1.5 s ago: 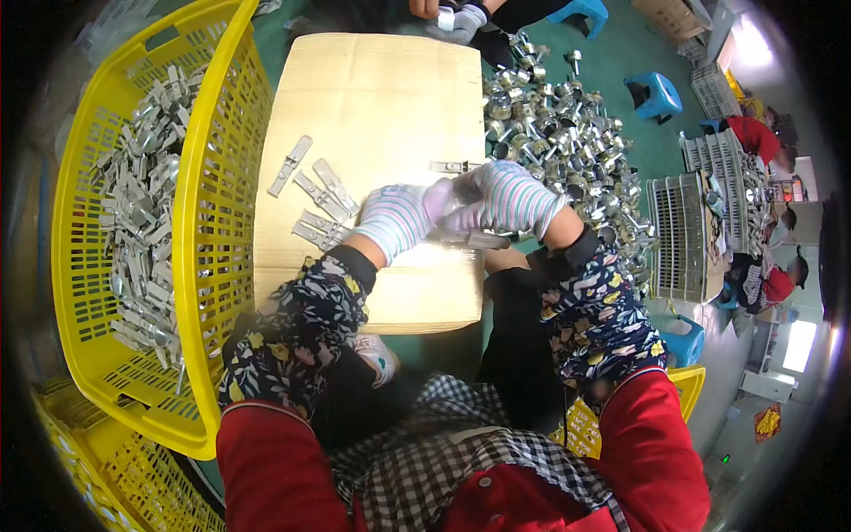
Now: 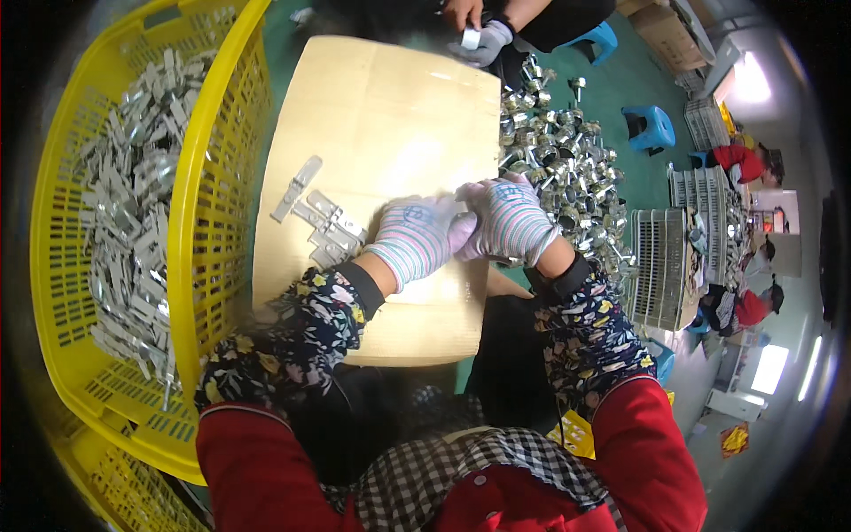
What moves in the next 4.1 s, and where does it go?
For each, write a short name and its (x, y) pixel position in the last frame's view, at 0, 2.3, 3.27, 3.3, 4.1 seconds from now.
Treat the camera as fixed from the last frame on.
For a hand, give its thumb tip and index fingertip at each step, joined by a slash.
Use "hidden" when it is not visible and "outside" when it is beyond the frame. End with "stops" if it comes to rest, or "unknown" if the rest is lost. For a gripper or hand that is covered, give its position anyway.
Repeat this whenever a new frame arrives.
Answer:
metal cup with stem and clips around its rim: (465, 223) (424, 262) hidden hidden hidden
left hand: (458, 225)/(452, 216) (416, 238)/(404, 233) (433, 185)/(423, 188) (440, 180)/(428, 186) (432, 165)/(423, 159)
right hand: (464, 255)/(468, 204) (428, 288)/(447, 250) (443, 212)/(451, 174) (444, 216)/(451, 178) (447, 201)/(457, 170)

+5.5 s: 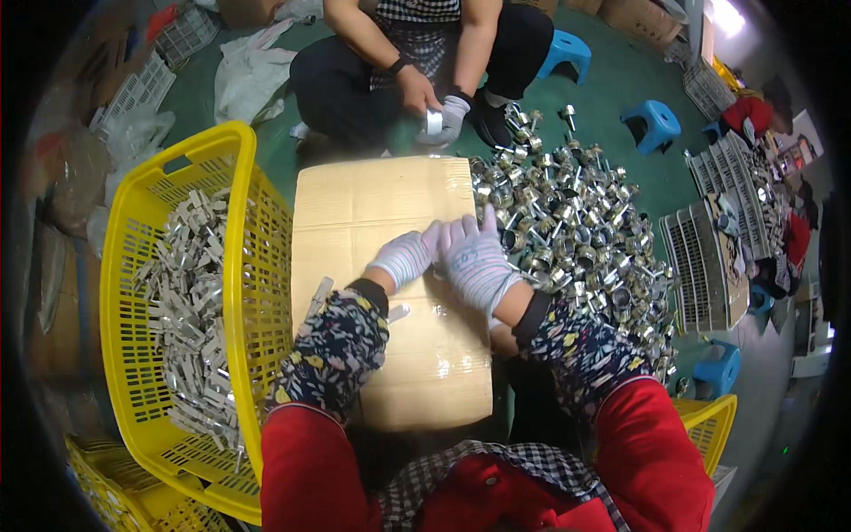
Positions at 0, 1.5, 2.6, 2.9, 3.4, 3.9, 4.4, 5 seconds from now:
metal cup with stem and clips around its rim: hidden hidden (439, 231) (462, 325) (450, 367) (445, 381) (481, 380) (529, 477)
left hand: (439, 231)/(428, 243) (443, 206)/(436, 213) (427, 200)/(411, 220) (422, 334)/(411, 309) (437, 411)/(422, 394) (424, 414)/(426, 415) (453, 401)/(433, 384) outside/(501, 424)
right hand: (443, 267)/(450, 225) (457, 241)/(467, 217) (456, 257)/(460, 229) (457, 312)/(445, 296) (560, 341)/(467, 362) (494, 405)/(492, 379) (481, 462)/(518, 349) (485, 524)/(522, 478)

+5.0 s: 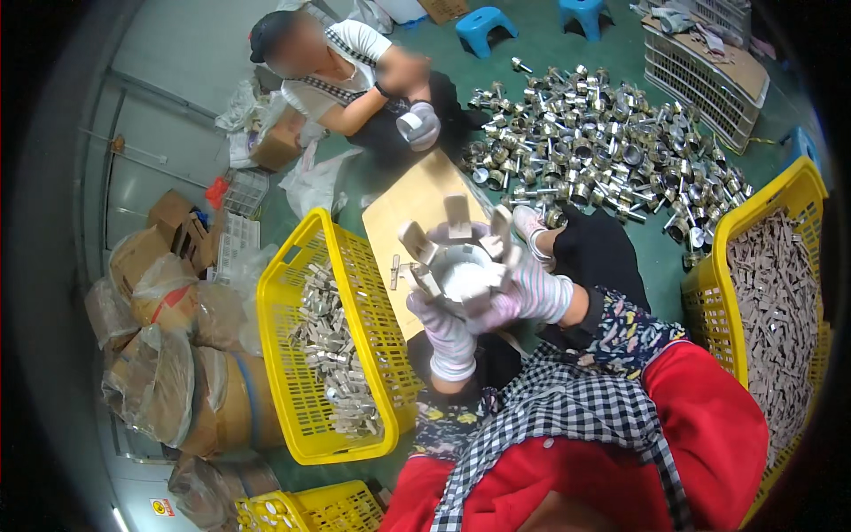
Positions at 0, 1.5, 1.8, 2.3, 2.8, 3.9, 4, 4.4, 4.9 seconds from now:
metal cup with stem and clips around its rim: (461, 267) (456, 274) (449, 295) (434, 312) (505, 343) (450, 292) (455, 285) (447, 259) (470, 256)
left hand: (412, 302)/(431, 242) (443, 308)/(442, 268) (407, 349)/(425, 285) (404, 342)/(376, 296) (514, 357)/(519, 312) (487, 306)/(470, 272) (473, 299)/(464, 267) (443, 301)/(453, 262) (464, 289)/(485, 271)
right hand: (456, 321)/(437, 258) (489, 212)/(432, 234) (467, 282)/(435, 264) (455, 328)/(425, 243) (546, 410)/(471, 338) (457, 346)/(434, 233) (444, 320)/(450, 227) (454, 273)/(437, 218) (492, 259)/(447, 245)

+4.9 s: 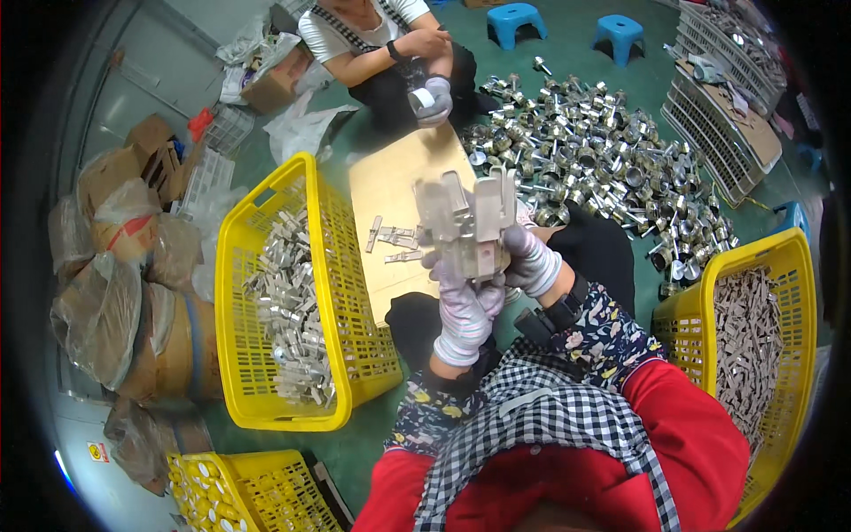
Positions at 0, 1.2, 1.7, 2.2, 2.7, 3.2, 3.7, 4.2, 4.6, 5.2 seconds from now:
metal cup with stem and clips around its rim: (468, 231) (441, 260) (429, 222) (260, 273) (285, 355) (290, 388) hidden hidden hidden hidden
left hand: (455, 265)/(476, 252) (451, 279)/(409, 265) (425, 262)/(432, 275) (273, 326)/(271, 331) (293, 378)/(290, 385) (308, 395)/(306, 399) (352, 278)/(349, 264) (393, 127)/(427, 150) (429, 132)/(434, 141) (469, 297)/(480, 304)
right hand: (500, 237)/(444, 215) (436, 283)/(433, 225) (496, 245)/(483, 242) (540, 298)/(541, 285) (554, 297)/(557, 284) (553, 300)/(557, 288) (564, 251)/(564, 225) (575, 298)/(574, 286) (578, 298)/(575, 287) (665, 274)/(671, 252)

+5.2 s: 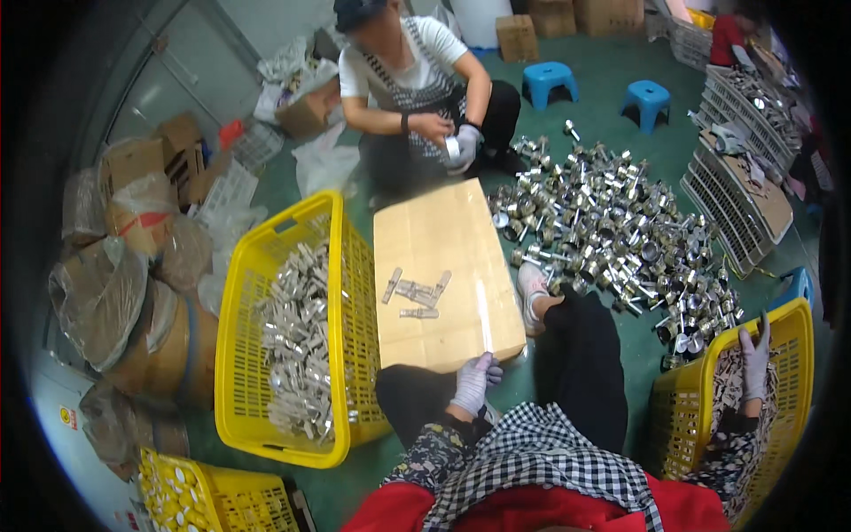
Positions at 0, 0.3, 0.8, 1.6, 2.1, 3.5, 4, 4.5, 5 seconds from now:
handful of metal clips: hidden hidden hidden hidden (583, 289) (412, 278) stops
flat metal spring clip: hidden hidden hidden hidden hidden hidden (453, 289) (467, 307) (532, 268)
left hand: (484, 352)/(494, 361) (495, 341)/(501, 348) (480, 344)/(487, 352) (501, 342)/(508, 349) (517, 340)/(526, 348) (536, 355)/(539, 364) (539, 348)/(538, 354) (537, 339)/(535, 344) (519, 339)/(531, 348)
right hand: (677, 350)/(685, 330) (664, 388)/(670, 379) (673, 395)/(675, 393) (747, 423)/(742, 428) (635, 281)/(617, 253) (445, 281)/(445, 267) (463, 279)/(474, 270) (492, 297)/(483, 290) (557, 273)/(551, 262)

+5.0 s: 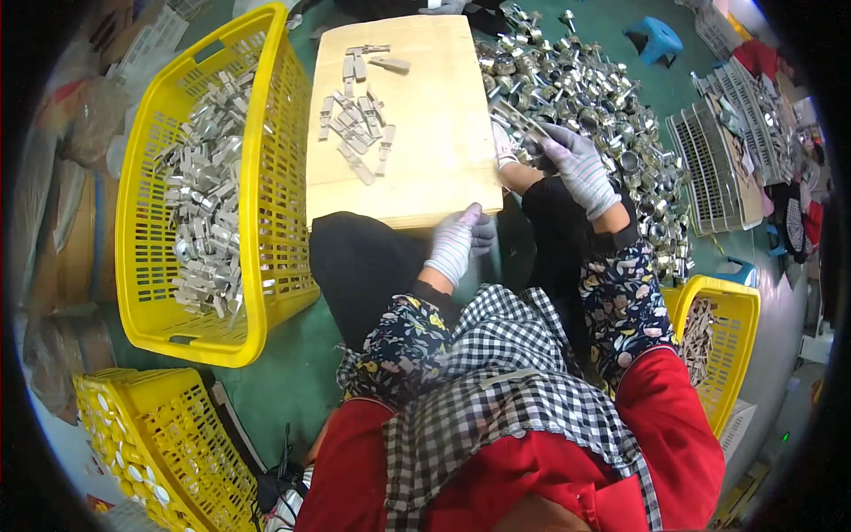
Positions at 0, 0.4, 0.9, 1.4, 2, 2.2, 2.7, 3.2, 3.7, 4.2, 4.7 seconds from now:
flat metal spring clip: (521, 122) (480, 173) (474, 184) (475, 185) (483, 186) stops
flat metal spring clip: (386, 149) (386, 149) (386, 149) (386, 149) (386, 149) (386, 149) (406, 150) (476, 158) (469, 165) (471, 166) (477, 167)
left hand: (474, 206)/(483, 220) (466, 212)/(469, 225) (472, 215)/(476, 226) (475, 215)/(478, 228) (481, 214)/(489, 228) (491, 228)/(496, 223) (487, 222)/(491, 227) (471, 216)/(474, 228) (469, 221)/(472, 232) (470, 217)/(475, 228) (482, 219)/(487, 227)
right hand: (543, 139)/(534, 126) (497, 168)/(493, 168) (491, 179)/(487, 182) (492, 178)/(489, 180) (505, 145)/(521, 125) (422, 150)/(408, 138) (417, 164)/(408, 151) (489, 156)/(490, 153) (479, 160)/(479, 159) (482, 162)/(488, 158) (482, 147)/(494, 128)

